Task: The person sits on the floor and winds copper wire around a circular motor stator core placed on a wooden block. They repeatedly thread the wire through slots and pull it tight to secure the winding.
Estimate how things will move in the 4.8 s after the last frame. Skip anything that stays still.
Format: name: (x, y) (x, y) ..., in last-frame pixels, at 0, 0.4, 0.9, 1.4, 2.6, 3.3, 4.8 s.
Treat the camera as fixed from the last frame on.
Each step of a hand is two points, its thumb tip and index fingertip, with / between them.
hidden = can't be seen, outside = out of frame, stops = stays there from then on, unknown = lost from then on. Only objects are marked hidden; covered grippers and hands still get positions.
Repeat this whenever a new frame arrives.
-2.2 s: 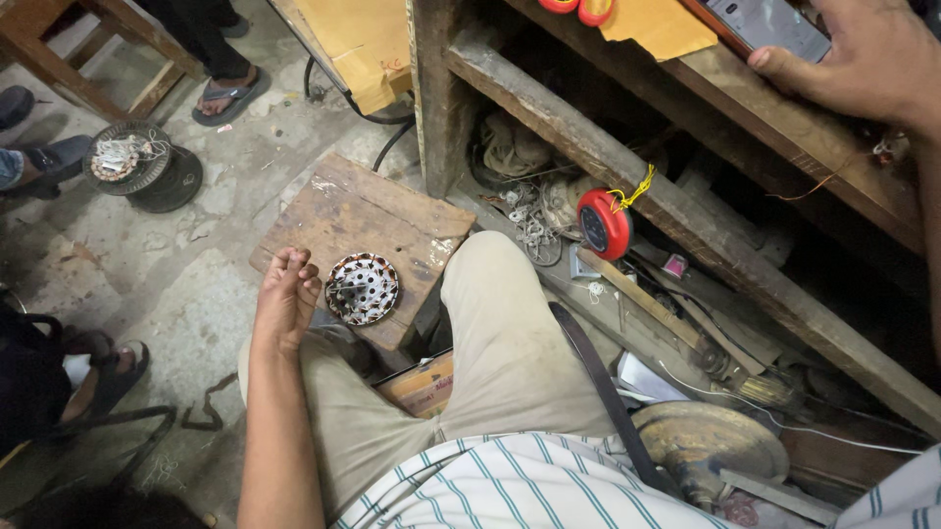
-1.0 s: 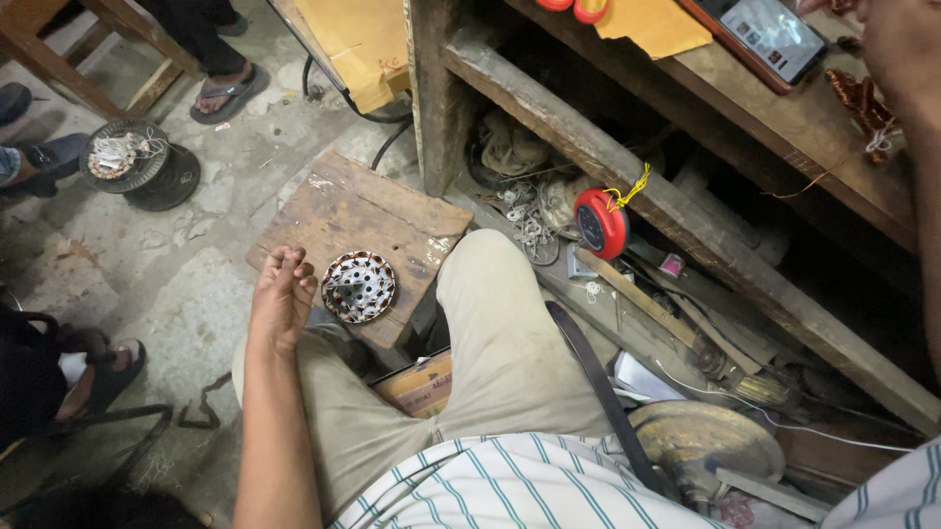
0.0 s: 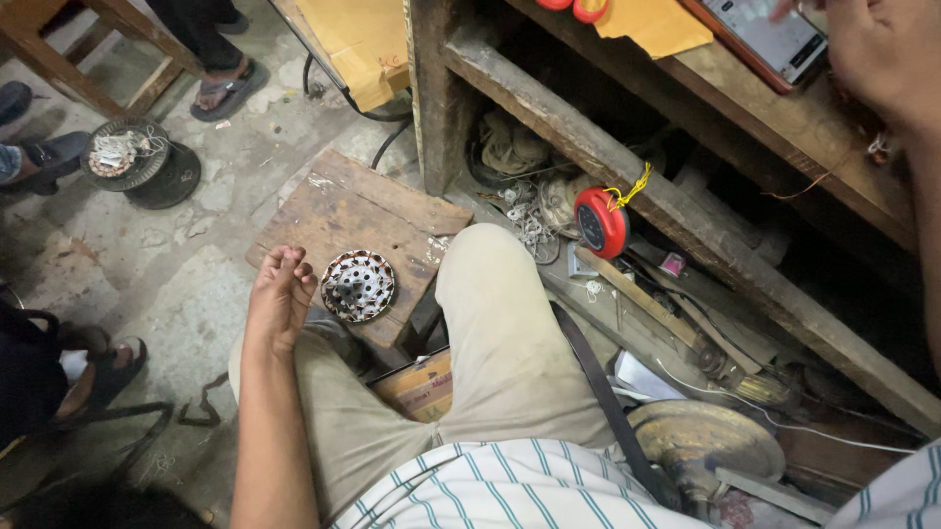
right hand: outside/(798, 26) outside/(826, 37) (857, 8)/(850, 30) (849, 7)/(843, 28) outside/(842, 20) outside/(836, 20) outside/(822, 21)

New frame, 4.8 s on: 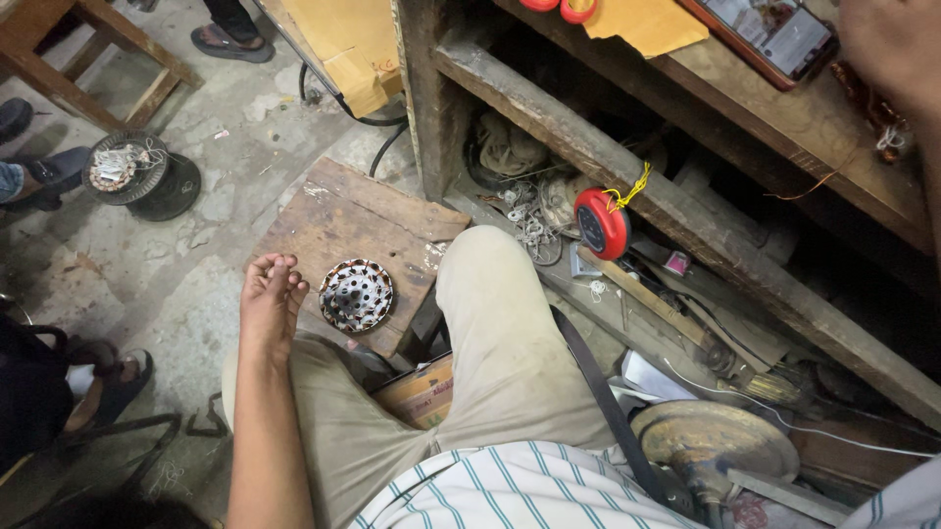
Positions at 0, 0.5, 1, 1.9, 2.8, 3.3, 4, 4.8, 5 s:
copper-wound motor stator: (356, 294) (356, 294) (356, 294) (356, 294) (341, 282) stops
white binding thread: hidden hidden hidden (323, 264) (394, 280) (392, 286) (394, 290) stops
left hand: (280, 260)/(279, 258) (278, 260)/(274, 256) (309, 261)/(309, 258) (298, 261)/(297, 259) (339, 308)/(367, 281) (345, 303)/(365, 279) (351, 301)/(361, 281) (356, 293)/(363, 284) (355, 289)/(359, 280)
right hand: outside/(826, 6) outside/(813, 11) (617, 131)/(613, 118) (343, 265)/(338, 265) (399, 266)/(405, 264) (397, 275)/(405, 274) (398, 275)/(403, 279) (390, 283)/(395, 286) (391, 285)/(396, 286)

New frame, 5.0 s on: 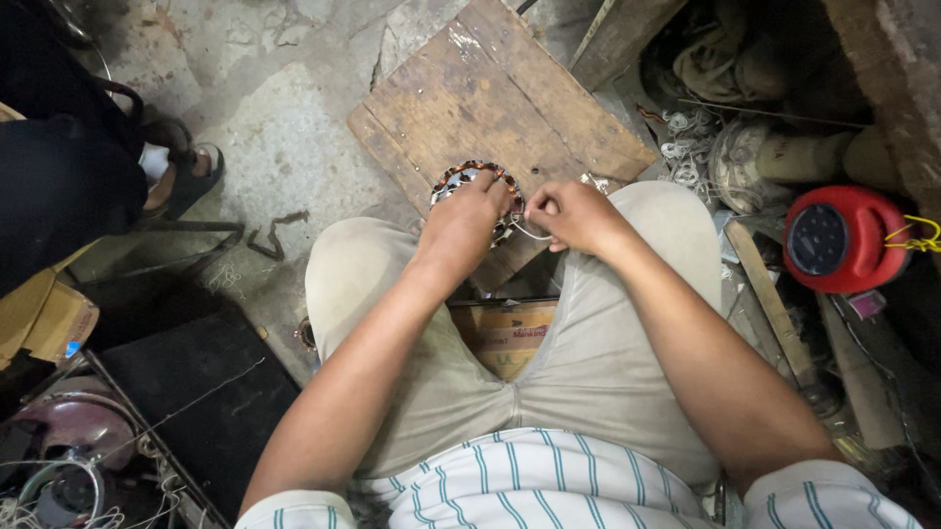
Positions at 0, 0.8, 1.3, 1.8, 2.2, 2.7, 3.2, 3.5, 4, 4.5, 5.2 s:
white binding thread: (532, 234) (492, 190) (531, 217) (535, 223) (541, 207) (537, 201) (529, 220) (526, 210) (521, 213) stops
left hand: (492, 211)/(500, 201) (461, 171)/(468, 173) (488, 225)/(498, 209) (494, 222)/(502, 207) (511, 224)/(519, 221) (507, 194)/(511, 174) (518, 183)/(517, 186) (504, 172)/(506, 167) (497, 176)/(497, 164) (483, 204)/(490, 195) (487, 210)/(499, 197)
right hand: (527, 215)/(530, 216) (514, 210)/(500, 197) (550, 210)/(554, 205) (540, 210)/(541, 207) (564, 149)/(558, 147) (569, 142)/(570, 147) (528, 197)/(541, 192) (533, 185)/(532, 180) (533, 192)/(543, 192) (538, 216)/(548, 211) (529, 214)/(539, 210)

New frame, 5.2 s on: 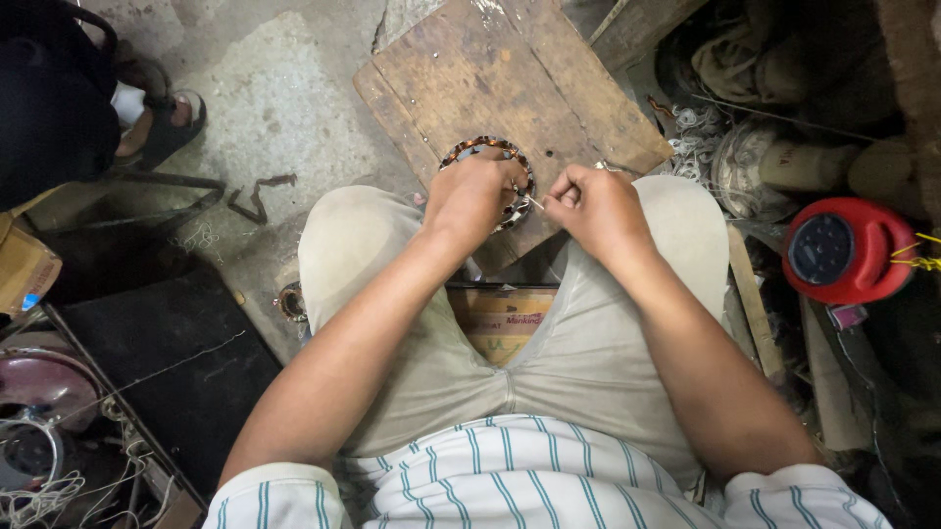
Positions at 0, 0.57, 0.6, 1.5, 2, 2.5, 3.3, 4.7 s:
copper-wound motor stator: (487, 182) (483, 170) (480, 171) (476, 210) (482, 194) (475, 189) (474, 186) (484, 188)
white binding thread: (535, 201) (542, 195) (539, 185) (513, 173) (525, 182) (531, 176) (541, 173) (548, 210)
left hand: (505, 194)/(520, 182) (512, 188)/(518, 175) (511, 186)/(517, 169) (485, 132)/(470, 121) (515, 209)/(513, 180) (526, 205)/(526, 180) (529, 203)/(525, 184) (508, 204)/(516, 175)
right hand: (549, 203)/(559, 201) (551, 188)/(555, 181) (549, 185)/(552, 175) (525, 181)/(517, 169) (537, 174)/(531, 169) (539, 168)/(536, 154) (553, 154)/(544, 153) (557, 193)/(562, 196)

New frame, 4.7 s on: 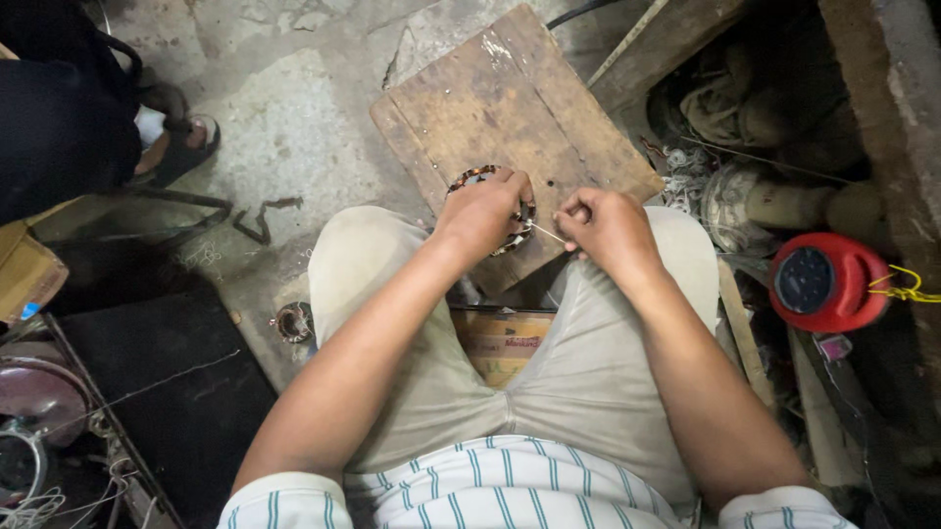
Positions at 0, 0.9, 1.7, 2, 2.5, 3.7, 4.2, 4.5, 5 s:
white binding thread: (548, 232) (543, 237) (542, 237) (542, 239) (541, 240) (540, 219) (529, 212) (540, 210) (543, 215)
left hand: (510, 225)/(520, 198) (508, 216)/(517, 211) (508, 219)/(514, 214) (504, 218)/(515, 212) (506, 221)/(514, 214) (490, 202)/(474, 178) (481, 197)/(469, 179) (481, 198)/(469, 182) (463, 175)/(449, 165)
right hand: (558, 217)/(561, 220) (552, 232)/(561, 237) (543, 231)/(550, 234) (545, 230)/(552, 234) (540, 228)/(544, 238) (545, 223)/(541, 214) (528, 214)/(535, 212) (547, 212)/(566, 212) (551, 220)/(557, 213)

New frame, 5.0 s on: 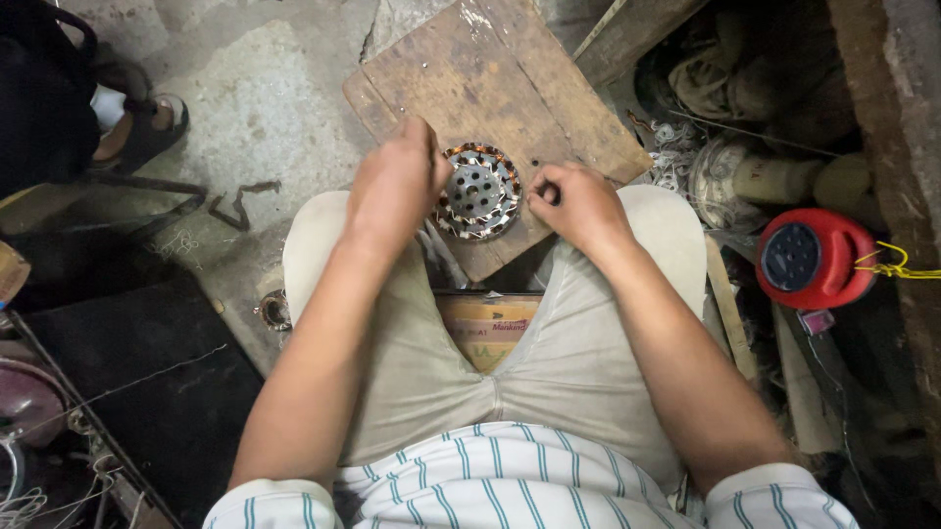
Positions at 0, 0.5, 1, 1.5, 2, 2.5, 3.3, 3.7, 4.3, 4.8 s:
white binding thread: (525, 195) (462, 147) (520, 198) (527, 207) (525, 207) (528, 205) (522, 211) (517, 212) (524, 203) (520, 194)
left hand: (438, 155)/(423, 145) (465, 140)/(449, 127) (488, 176)/(477, 158) (492, 197)/(499, 185) (488, 193)/(501, 185) (488, 193)/(501, 186) (491, 195)/(500, 185) (489, 194)/(499, 185) (497, 193)/(498, 181) (470, 169)/(468, 152)
right hand: (533, 201)/(539, 193) (504, 184)/(490, 154) (540, 165)/(540, 166) (547, 210)/(558, 202) (544, 207)/(558, 202) (544, 197)/(558, 197) (536, 212)/(547, 211) (529, 211)/(534, 205) (535, 194)/(541, 189) (522, 200)/(523, 193)

